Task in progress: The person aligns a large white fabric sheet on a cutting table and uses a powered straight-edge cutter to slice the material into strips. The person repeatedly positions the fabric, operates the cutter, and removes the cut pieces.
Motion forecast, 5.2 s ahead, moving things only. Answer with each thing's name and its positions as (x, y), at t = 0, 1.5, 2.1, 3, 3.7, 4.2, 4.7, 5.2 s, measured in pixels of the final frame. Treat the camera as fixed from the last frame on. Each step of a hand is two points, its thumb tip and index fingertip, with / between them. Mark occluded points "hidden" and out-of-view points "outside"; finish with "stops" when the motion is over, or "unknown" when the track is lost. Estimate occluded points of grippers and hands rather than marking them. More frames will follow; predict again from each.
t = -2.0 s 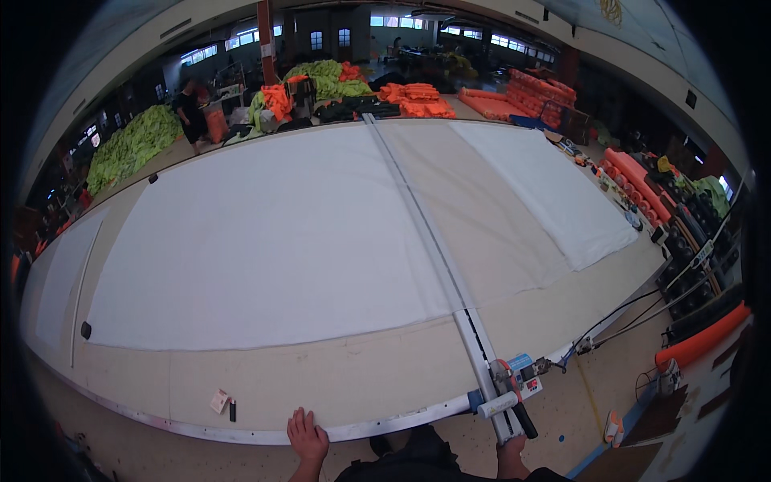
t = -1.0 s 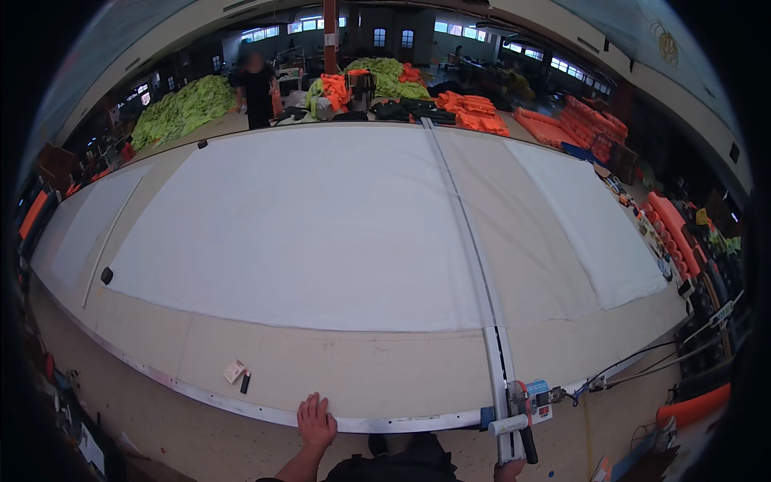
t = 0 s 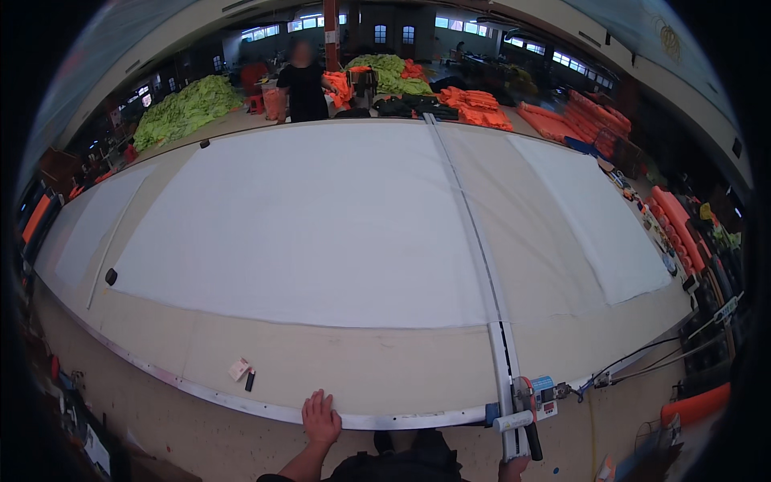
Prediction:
powered fabric cutter with black handle: (531, 401) (531, 401) (531, 401) (531, 401) (531, 401) (531, 401) (537, 395) (521, 314)
left hand: (334, 413)/(330, 397) (408, 351)/(414, 331) (451, 339)/(452, 321) (460, 348)/(459, 330) (465, 351)/(466, 331) (433, 366)/(436, 346) (437, 357)/(435, 335) (443, 354)/(437, 335)
right hand: (531, 454)/(524, 446) (679, 337)/(658, 266) (493, 279)/(498, 262) (520, 292)/(526, 279) (568, 373)/(571, 371) (562, 440)/(567, 438) (533, 451)/(526, 452) (525, 370)/(518, 387)

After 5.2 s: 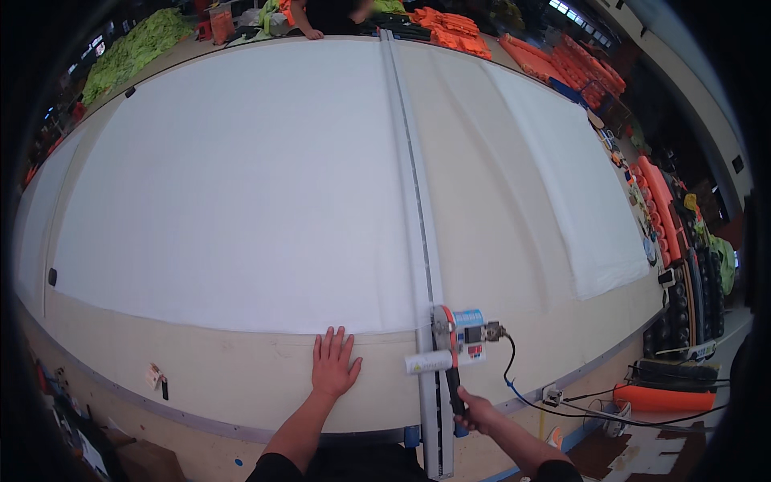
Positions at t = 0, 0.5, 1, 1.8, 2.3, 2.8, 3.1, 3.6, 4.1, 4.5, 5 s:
powered fabric cutter with black handle: (459, 337) (404, 71) (389, 29) (389, 29) (411, 106) (426, 169) (454, 328) (465, 425) (471, 433) (469, 432) (462, 416)
long metal cutter guide rail: (422, 229) (422, 229) (422, 229) (422, 229) (422, 229) (422, 229) (422, 229) (422, 229) (425, 239) (421, 239) (424, 246)
sheer white fabric sheet: (289, 187) (289, 187) (289, 187) (289, 187) (289, 187) (289, 187) (289, 187) (289, 187) (501, 206) (510, 205) (543, 174)
left hand: (358, 360)/(351, 337) (357, 359)/(349, 337) (358, 357)/(351, 334) (361, 359)/(352, 337) (354, 369)/(346, 343) (357, 359)/(351, 337) (358, 358)/(350, 331) (406, 329)/(408, 312) (410, 330)/(405, 321) (451, 306)/(450, 302) (513, 180)/(515, 172)
right hand: (459, 388)/(449, 404) (380, 258)/(382, 243) (420, 345)/(423, 335) (419, 284)/(427, 277) (418, 161)/(434, 159) (436, 239)/(448, 241) (443, 394)/(444, 393) (438, 464)/(439, 465) (447, 471)/(448, 475) (439, 478)/(440, 476) (443, 461)/(445, 460)

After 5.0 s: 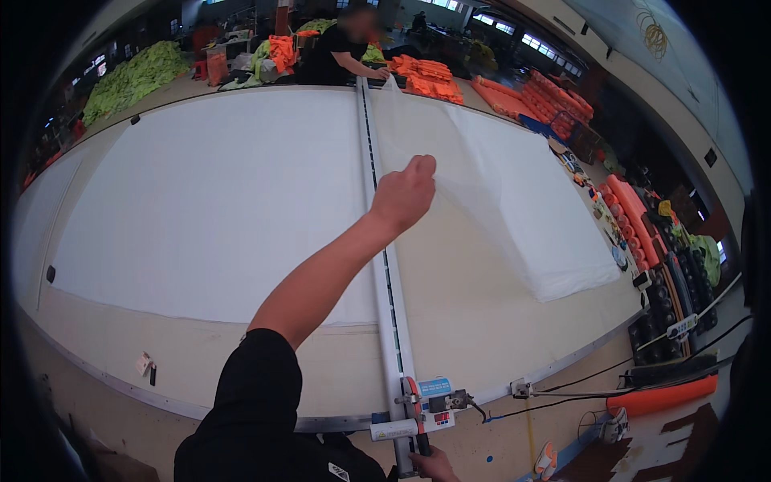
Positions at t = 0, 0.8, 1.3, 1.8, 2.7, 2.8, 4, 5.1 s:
long metal cutter guide rail: (387, 265) (376, 218) stops
sheer white fabric sheet: (464, 181) (256, 190) (175, 206) (105, 209) (81, 221) (81, 222) (83, 224) (101, 236)
left hand: (424, 180)/(424, 174) (132, 276)/(132, 271) (78, 295)/(76, 285) (47, 314)/(53, 316) (47, 277)/(53, 280) (47, 276)/(53, 280) (32, 250)/(36, 249) (56, 289)/(56, 291)
right hand: (415, 452)/(417, 453) (237, 387)/(253, 378) (95, 261)/(97, 260) (51, 263)/(55, 262) (48, 283)/(52, 282) (48, 284)/(53, 283) (57, 276)/(64, 279) (99, 296)/(104, 298)

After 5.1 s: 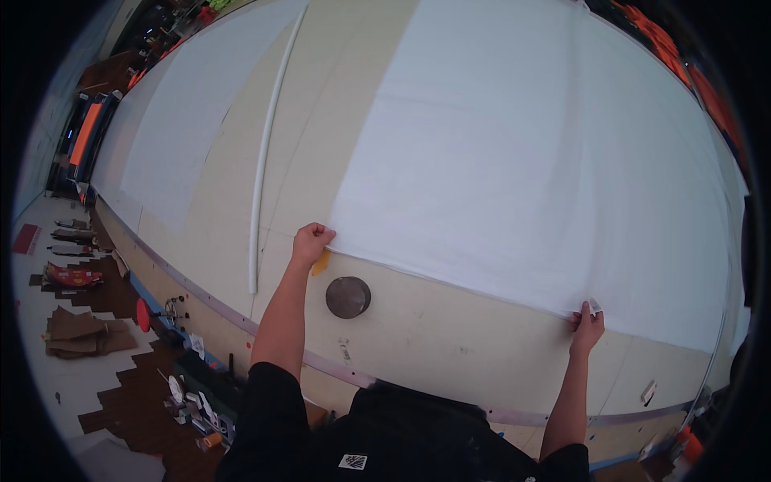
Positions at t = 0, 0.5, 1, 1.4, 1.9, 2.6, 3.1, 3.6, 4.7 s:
sheer white fabric sheet: (530, 163) (536, 182) (539, 179) (526, 168) (542, 164) (625, 198) (592, 144) (592, 144) (713, 254)
round dark metal weight: (348, 296) (348, 296) (348, 296) (348, 296) (355, 255) (350, 223) stops
left hand: (335, 234)/(328, 235) (332, 234)/(326, 236) (331, 233)/(325, 235) (350, 268)/(332, 249) (366, 274)/(355, 235) (419, 244)/(418, 209) (593, 397)/(612, 382) (634, 404)/(647, 392) (703, 322)/(694, 324)
right hand: (587, 303)/(588, 302) (586, 308)/(594, 309) (586, 307)/(593, 308) (586, 307)/(594, 309) (582, 307)/(594, 306) (572, 325)/(580, 322) (559, 458)/(559, 453) (633, 439)/(633, 435) (728, 317)/(725, 315)

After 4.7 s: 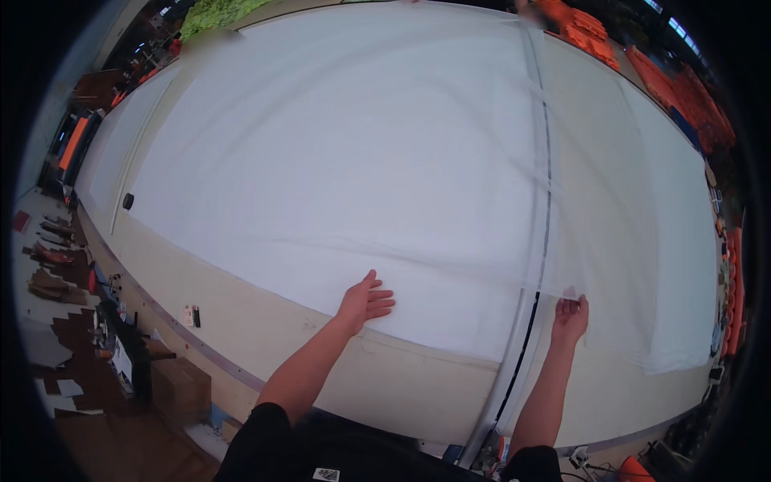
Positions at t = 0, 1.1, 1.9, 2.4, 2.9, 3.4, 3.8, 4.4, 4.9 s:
sheer white fabric sheet: (404, 163) (377, 196) (406, 220) (445, 173) (454, 171) (448, 167) (352, 174) (287, 162) (254, 155)
left hand: (371, 274)/(379, 284) (325, 301)/(325, 307) (324, 304)/(320, 313) (362, 311)/(356, 300) (383, 335)/(377, 317) (387, 333)/(381, 315) (394, 332)/(385, 315) (198, 237)/(199, 242) (186, 228)/(186, 235)
right hand: (583, 298)/(578, 294) (570, 356)/(583, 353) (558, 367)/(571, 361) (594, 305)/(604, 298) (609, 333)/(625, 331) (599, 338)/(611, 331) (594, 351)/(607, 346) (405, 328)/(418, 312) (397, 337)/(407, 319)

